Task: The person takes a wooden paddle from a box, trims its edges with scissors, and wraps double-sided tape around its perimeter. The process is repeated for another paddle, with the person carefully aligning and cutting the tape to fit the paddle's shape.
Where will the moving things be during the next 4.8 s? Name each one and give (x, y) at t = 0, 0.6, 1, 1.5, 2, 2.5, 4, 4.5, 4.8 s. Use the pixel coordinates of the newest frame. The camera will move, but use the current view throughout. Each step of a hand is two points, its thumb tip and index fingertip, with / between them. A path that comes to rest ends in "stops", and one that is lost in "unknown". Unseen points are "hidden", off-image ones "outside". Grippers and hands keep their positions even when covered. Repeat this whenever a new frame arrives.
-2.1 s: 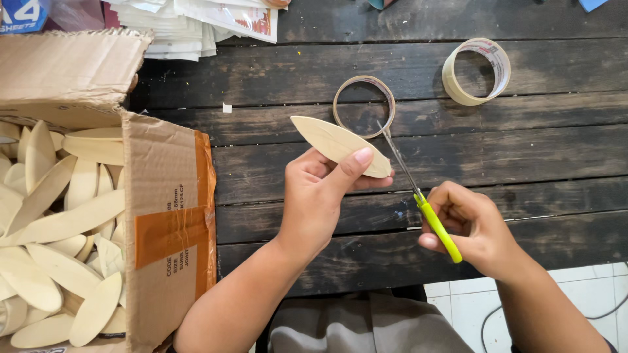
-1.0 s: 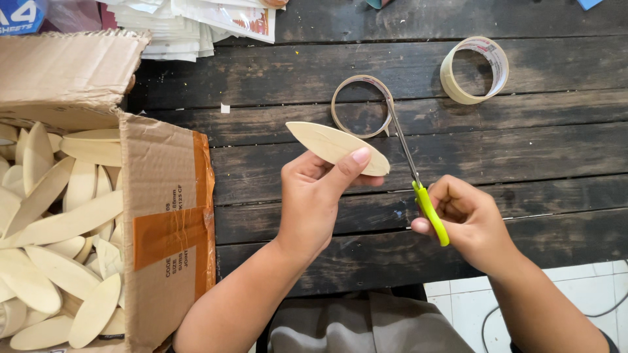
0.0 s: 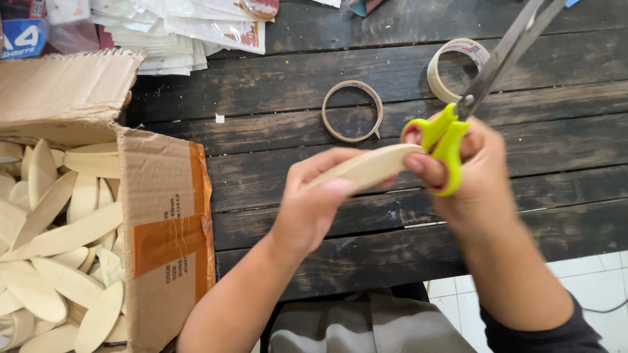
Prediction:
scissors with lime-green handles: (461, 110) (423, 178) (426, 198) (426, 196) (428, 196) (434, 204) (442, 201) (439, 196) (439, 196)
leaf-shaped wooden paddle: (365, 169) (359, 196) (353, 206) (350, 209) (352, 209) (361, 213) (374, 206) stops
left hand: (352, 189)/(375, 160) (372, 178)/(357, 181) (370, 179)/(355, 183) (370, 177)/(352, 184) (373, 180)/(356, 186) (382, 189)/(363, 195) (385, 197)/(400, 180) (381, 191)/(395, 178) (379, 191)/(394, 181)
right hand: (410, 165)/(426, 141) (422, 223)/(431, 193) (433, 240)/(440, 215) (443, 226)/(464, 216) (450, 222)/(467, 219) (442, 247)/(467, 220) (456, 232)/(481, 210) (455, 229)/(479, 205) (454, 226)/(480, 212)

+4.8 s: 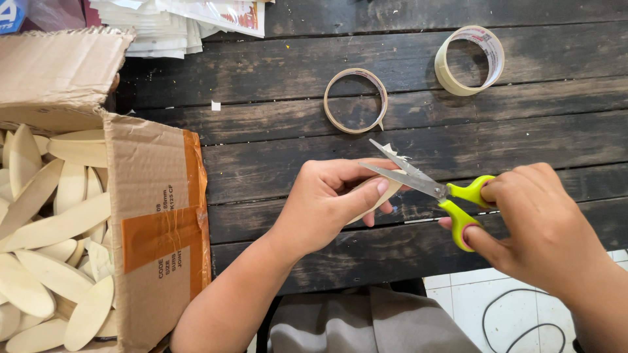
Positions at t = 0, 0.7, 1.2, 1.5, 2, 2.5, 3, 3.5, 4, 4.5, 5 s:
scissors with lime-green handles: (444, 192) (444, 163) (401, 164) (444, 171) (442, 203) (443, 204) (441, 208) (444, 190) (405, 177) (405, 164) (405, 166)
leaf-shaped wooden paddle: (376, 199) (375, 200) (386, 194) (372, 200) (374, 210) (372, 211) (372, 212) (371, 205) (372, 203) (366, 189) (373, 221)
left hand: (384, 186)/(400, 176) (390, 185)/(405, 176) (393, 205)/(406, 179) (388, 187)/(401, 184) (390, 198)/(407, 196) (390, 196)/(401, 200) (391, 197)/(404, 198) (388, 192)/(403, 187) (391, 197)/(408, 196) (382, 184)/(403, 164) (392, 225)/(392, 192)
right hand: (458, 224)/(486, 209) (448, 205)/(473, 191) (431, 185)/(436, 167) (454, 216)/(444, 188) (458, 250)/(442, 210) (470, 232)/(447, 200) (457, 256)/(444, 218) (452, 230)/(442, 202) (432, 194)/(431, 177) (446, 166)/(424, 162) (430, 171)/(435, 162)

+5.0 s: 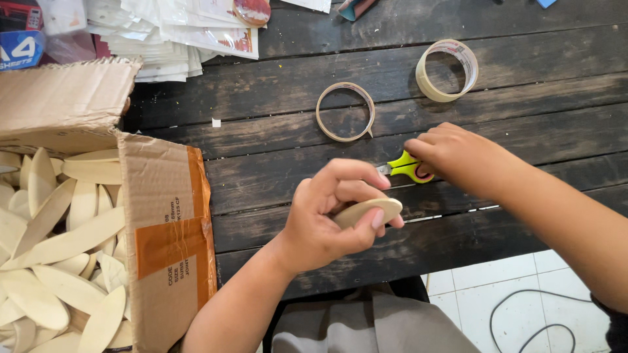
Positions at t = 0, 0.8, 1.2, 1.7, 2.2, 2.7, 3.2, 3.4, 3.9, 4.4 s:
leaf-shaped wooden paddle: (366, 213) (362, 192) (361, 173) (372, 146) (371, 144) (378, 144) (378, 148) (377, 138) (382, 153) (368, 149)
left hand: (383, 215)/(381, 186) (380, 190)/(360, 170) (356, 157)/(357, 136) (374, 168)/(375, 139) (366, 155)/(374, 125) (374, 175)/(379, 122) (364, 155)/(381, 133) (375, 164)/(372, 135) (376, 168)/(365, 141) (359, 151)/(353, 134)
right hand: (420, 172)/(424, 163) (383, 167)/(380, 174) (380, 147)/(373, 135) (371, 134)/(381, 101) (360, 160)/(380, 89) (371, 147)/(383, 89) (383, 122)/(390, 111) (393, 117)/(385, 104) (393, 120)/(388, 101) (393, 126)/(389, 105)

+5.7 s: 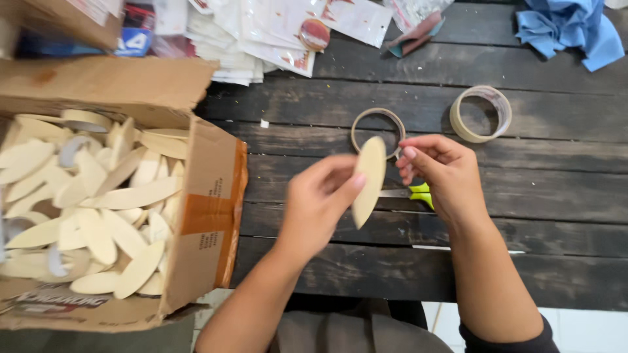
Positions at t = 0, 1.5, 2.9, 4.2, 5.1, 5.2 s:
scissors with lime-green handles: (412, 193) (412, 193) (412, 193) (416, 154) (464, 181) (463, 182)
leaf-shaped wooden paddle: (368, 181) (202, 143) (194, 152) hidden hidden hidden
leaf-shaped wooden paddle: hidden hidden (151, 168) (360, 117) (385, 123) (388, 136)
left hand: (366, 176)/(366, 160) (210, 124)/(200, 132) (144, 169)/(138, 177) (359, 117)/(349, 107) (381, 124)/(377, 114) (384, 136)/(380, 124)
right hand: (404, 150)/(405, 142) (404, 146)/(398, 146) (399, 134)/(393, 134) (442, 171)/(439, 149) (485, 207)/(485, 173) (484, 209)/(483, 174)

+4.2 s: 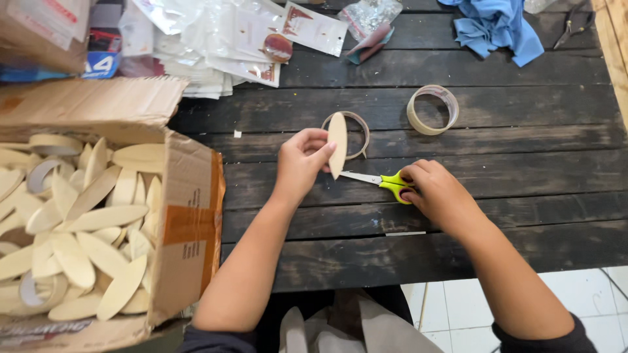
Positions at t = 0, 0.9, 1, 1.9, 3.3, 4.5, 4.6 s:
scissors with lime-green handles: (385, 181) (427, 207) (427, 207) (430, 217) (433, 183) stops
leaf-shaped wooden paddle: (337, 145) (357, 153) (359, 164) (351, 180) (355, 181) (369, 182) (370, 181)
left hand: (335, 145)/(328, 136) (353, 154)/(350, 145) (355, 164)/(352, 153) (381, 206)/(381, 203) (361, 187)/(348, 168) (371, 167)/(374, 159) (369, 166)/(372, 160)
right hand: (406, 198)/(404, 179) (440, 232)/(441, 203) (439, 234)/(439, 204) (444, 234)/(435, 215) (398, 170)/(395, 167) (381, 164)/(382, 148) (383, 164)/(382, 150)

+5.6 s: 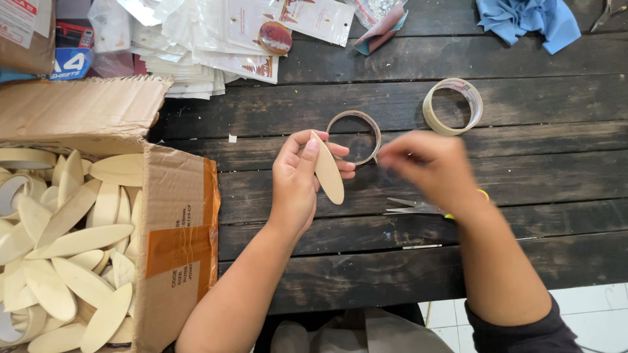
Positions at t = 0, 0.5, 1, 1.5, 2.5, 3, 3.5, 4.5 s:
leaf-shaped wooden paddle: (327, 169) (328, 157) (356, 184) (310, 166) (327, 176) (333, 182) (328, 178) (347, 173)
thin roll of double-sided tape: (352, 137) (352, 137) (352, 137) (357, 134) (377, 178) (393, 208) (395, 210) (403, 227)
left hand: (311, 140)/(323, 137) (300, 139)/(306, 135) (366, 171)/(374, 160) (318, 146)/(323, 145) (356, 167)/(356, 167) (361, 175)/(360, 175) (360, 174)/(358, 175) (350, 171)/(371, 158)
right hand: (385, 160)/(380, 154) (353, 182)/(352, 177) (365, 165)/(362, 160) (380, 149)/(379, 149) (365, 186)/(368, 154) (371, 190)/(366, 183) (370, 194)/(368, 198) (371, 193)/(369, 213)

